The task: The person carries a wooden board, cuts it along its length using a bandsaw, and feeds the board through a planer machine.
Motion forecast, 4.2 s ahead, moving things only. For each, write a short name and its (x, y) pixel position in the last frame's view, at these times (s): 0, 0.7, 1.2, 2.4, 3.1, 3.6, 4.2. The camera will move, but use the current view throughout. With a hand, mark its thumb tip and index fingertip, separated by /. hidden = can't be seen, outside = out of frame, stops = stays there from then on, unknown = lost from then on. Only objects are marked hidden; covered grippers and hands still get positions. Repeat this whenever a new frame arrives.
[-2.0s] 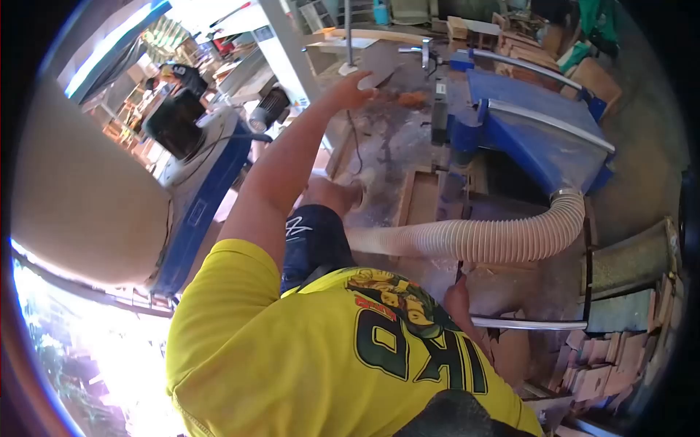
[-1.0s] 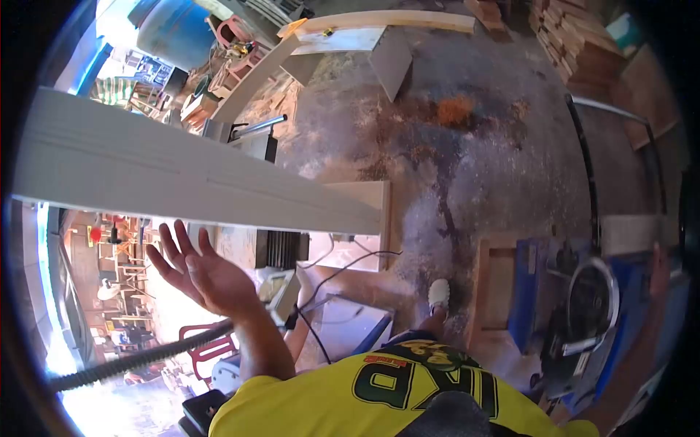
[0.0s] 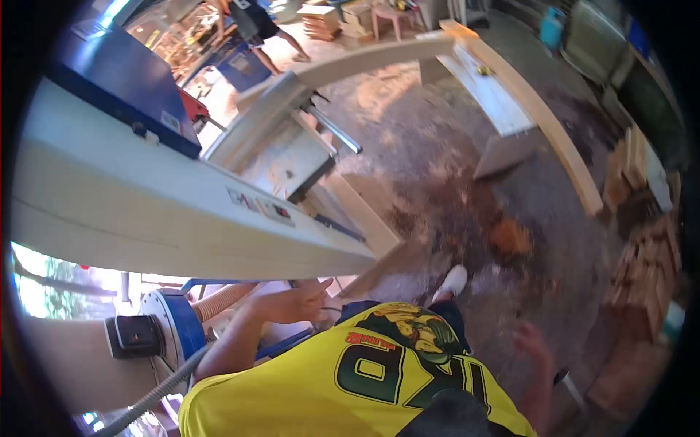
long wooden board: (350, 64) (350, 64) (350, 64) outside (262, 10) (241, 18) (252, 20)
left hand: (326, 316)/(330, 284) (390, 93)/(378, 89) (330, 74)/(335, 89) (288, 26)/(288, 20) (263, 36)/(264, 33) (247, 44)/(248, 40) (256, 35)/(258, 32)
right hand: (513, 336)/(514, 326) (471, 98)/(463, 89) (425, 46)/(410, 34) outside outside outside (277, 13)/(283, 14)

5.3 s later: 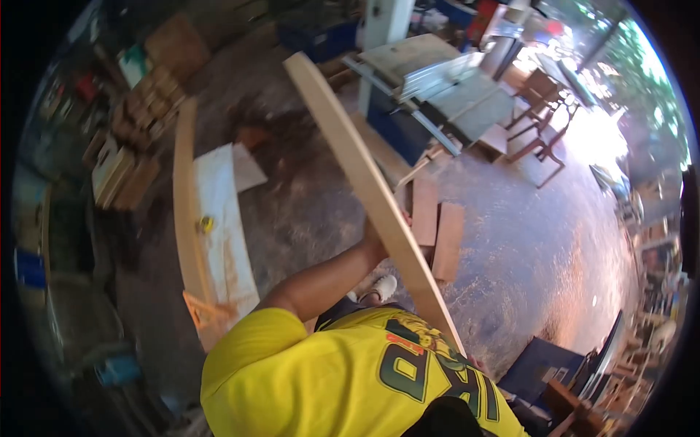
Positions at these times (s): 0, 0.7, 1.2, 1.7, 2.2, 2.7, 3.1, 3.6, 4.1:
long wooden board: (383, 208) (382, 128) (399, 157) (406, 189) (397, 188) (429, 144) (422, 119) (445, 106) (526, 114)
left hand: (383, 205)/(398, 213) (379, 115)/(394, 127) (397, 157)/(401, 169) (413, 184)/(407, 195) (422, 153)/(423, 173) (406, 149)/(413, 170) (412, 104)/(417, 113) (410, 120)/(426, 101) (499, 221)/(500, 209)
right hand: (470, 352)/(461, 361) (397, 316)/(387, 325) (336, 351)/(337, 354) (298, 351)/(289, 352) (306, 303)/(293, 302) (410, 157)/(394, 153) (414, 125)/(406, 127) (427, 251)/(410, 262) (532, 344)/(538, 354)

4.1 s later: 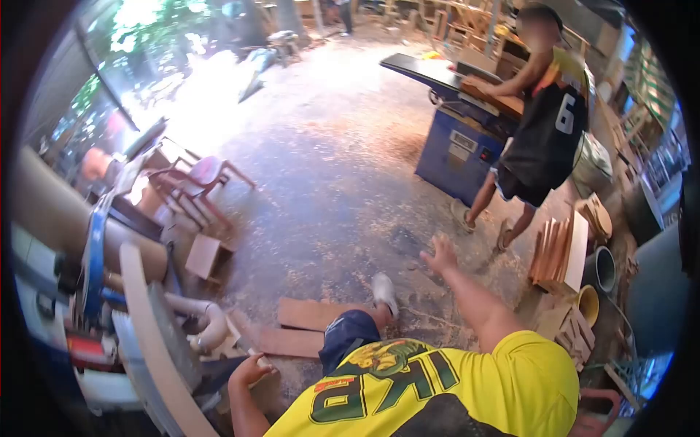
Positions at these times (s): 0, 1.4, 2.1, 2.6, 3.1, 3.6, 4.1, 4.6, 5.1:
left hand: (271, 368)/(260, 352) (296, 52)/(294, 54) (315, 45)/(314, 48) (328, 2)/(327, 3) (329, 12)/(330, 13) (313, 11)/(312, 12) (294, 14)/(293, 16) (279, 11)/(278, 13) (265, 12)/(265, 13)
right hand: (422, 256)/(436, 237) (375, 63)/(379, 67) (350, 7)/(351, 7) (356, 12)/(357, 14) outside (319, 1)/(319, 2) (298, 2)/(298, 4) (284, 1)/(284, 2) (279, 4)/(281, 3)

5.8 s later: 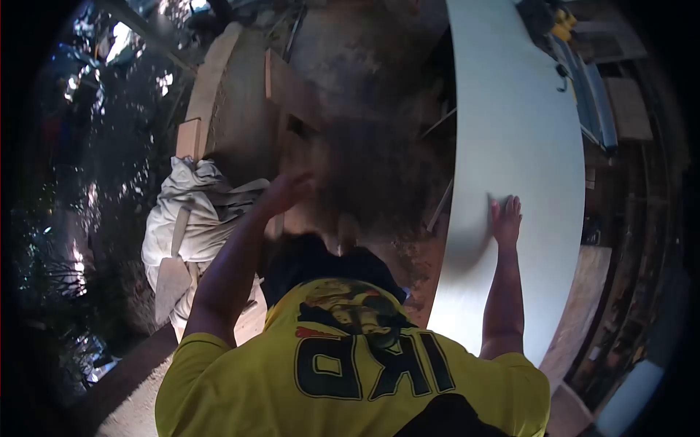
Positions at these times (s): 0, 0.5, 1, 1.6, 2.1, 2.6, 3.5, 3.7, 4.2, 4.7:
flat dark push stick: hidden hidden (465, 69) (464, 68) (444, 71) (351, 73) (356, 80) (356, 77) (356, 70) (347, 72)
left hand: (312, 183)/(314, 170) (347, 79)/(348, 78) (336, 74)/(338, 77) (337, 82)/(339, 85) (338, 89)/(340, 91) (351, 77)/(356, 66) (354, 80)/(352, 81) (354, 76)/(351, 77) (354, 69)/(350, 72) (345, 72)/(341, 75)
right hand: (494, 202)/(514, 195) (386, 49)/(397, 42) (454, 75)/(466, 72) (459, 75)/(467, 76) (439, 78)/(447, 76) (371, 79)/(370, 79) (470, 50)/(475, 46) (483, 54)/(487, 52) (477, 51)/(480, 50) (464, 45)/(468, 37)

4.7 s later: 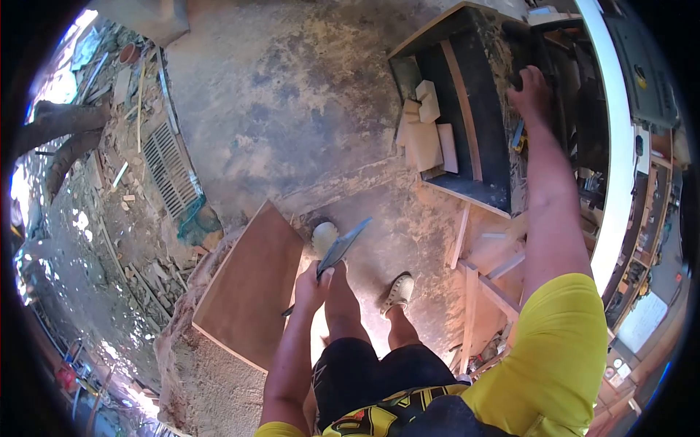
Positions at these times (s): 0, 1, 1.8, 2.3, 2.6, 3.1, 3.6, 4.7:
flat dark push stick: (331, 258) (318, 230) hidden hidden hidden hidden hidden hidden
black lattice push stick: (518, 82) (381, 276) (463, 372) (442, 422) outside outside outside outside
left hand: (332, 270)/(324, 267) (308, 219)/(318, 213) (492, 212)/(486, 198) (478, 424)/(477, 413) outside outside outside outside
right hand: (513, 89)/(521, 72) (370, 285)/(376, 255) (461, 374)/(468, 361) (438, 423)/(439, 421) outside outside outside outside

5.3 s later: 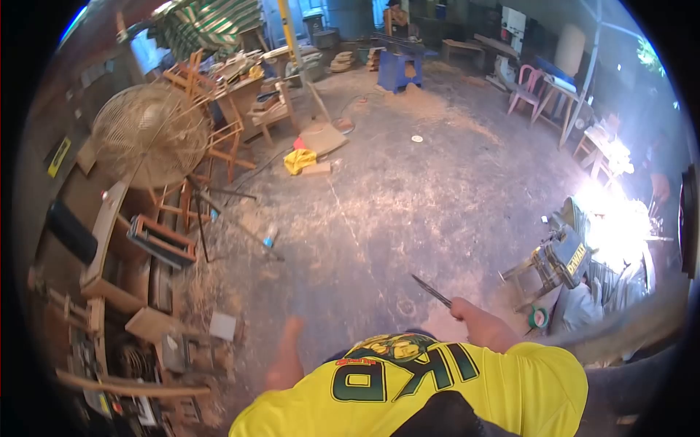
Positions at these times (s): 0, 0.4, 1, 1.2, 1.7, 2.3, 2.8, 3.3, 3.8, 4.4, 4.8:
black lattice push stick: (437, 295) (464, 248) (434, 135) (451, 129) (459, 96) (480, 85) (481, 73) (469, 56) (439, 34) (417, 30) (428, 32)
left hand: (305, 319)/(299, 317) (321, 151)/(319, 148) (348, 144)/(346, 145) (383, 67)/(380, 67) (393, 100)/(389, 104) (451, 53)/(450, 53) (444, 65)/(442, 69) (444, 51)/(443, 53) (443, 35)/(442, 36) (419, 30)/(418, 30) (425, 33)/(424, 34)
right hand: (453, 313)/(453, 313) (463, 262)/(463, 265) (439, 142)/(440, 143) (450, 135)/(451, 136) (461, 100)/(461, 101) (479, 86)/(480, 88) (487, 75)/(487, 75) (474, 58)/(474, 58) (445, 35)/(442, 35) (407, 21)/(403, 20) (387, 22)/(383, 20)

